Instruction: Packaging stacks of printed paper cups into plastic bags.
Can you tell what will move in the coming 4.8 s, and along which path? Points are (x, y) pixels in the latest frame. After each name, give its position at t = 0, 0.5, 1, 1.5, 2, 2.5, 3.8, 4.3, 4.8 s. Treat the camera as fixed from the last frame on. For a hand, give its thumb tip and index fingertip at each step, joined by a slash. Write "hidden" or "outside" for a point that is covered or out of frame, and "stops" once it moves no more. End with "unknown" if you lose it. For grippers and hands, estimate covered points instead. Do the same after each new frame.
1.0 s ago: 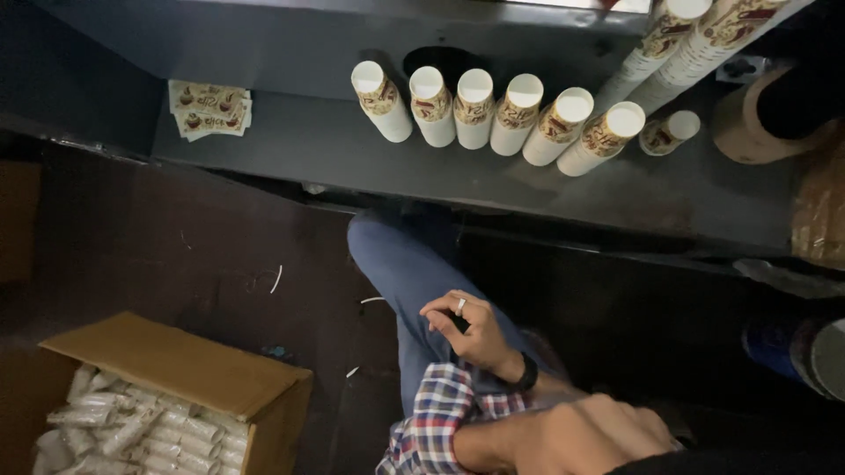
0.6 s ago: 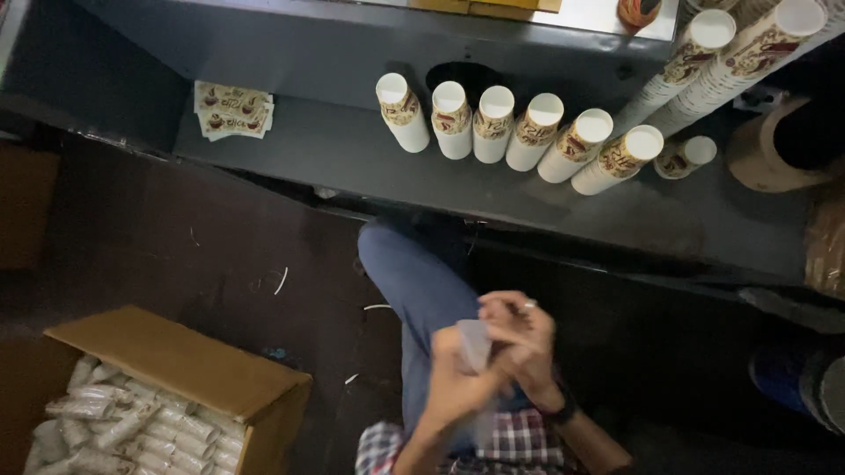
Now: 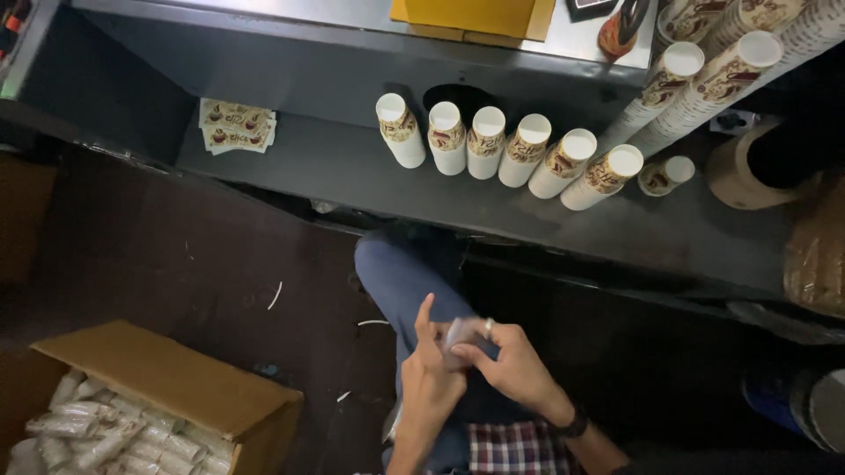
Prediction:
stack of printed paper cups: (602, 178) (602, 178) (602, 178) (602, 178) (602, 178) (601, 234) hidden hidden hidden
bundle of clear plastic bags: (456, 343) (437, 350) (454, 357) (455, 348) (496, 329) (546, 305) hidden (441, 345) (422, 341)
clear plastic bag: hidden (469, 340) (403, 365) (427, 357) (523, 370) (645, 215) hidden hidden hidden
left hand: (461, 360)/(425, 297) (457, 336)/(460, 340) (480, 325)/(484, 330) (482, 334)/(483, 340) (523, 340)/(531, 333) (558, 246)/(560, 247) (332, 430)/(305, 415) (460, 372)/(457, 342) (440, 331)/(452, 333)
right hand: (454, 355)/(453, 333) (478, 334)/(475, 335) (496, 318)/(476, 312) (522, 322)/(510, 340) (563, 351)/(553, 342) (604, 230)/(614, 214) (456, 323)/(447, 304) (461, 341)/(461, 326) (485, 340)/(482, 345)

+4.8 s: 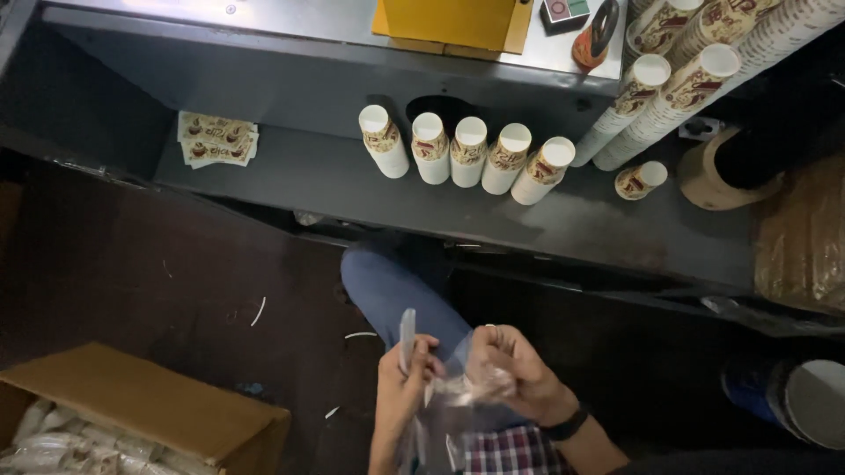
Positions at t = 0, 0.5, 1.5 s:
bundle of clear plastic bags: (408, 354) (411, 357) (478, 263)
clear plastic bag: (459, 393) (434, 360) (538, 268)
left hand: (426, 344)/(437, 345) (447, 356)/(453, 343) (530, 254)/(533, 253)
right hand: (469, 350)/(467, 355) (470, 327)/(461, 325) (572, 220)/(571, 215)

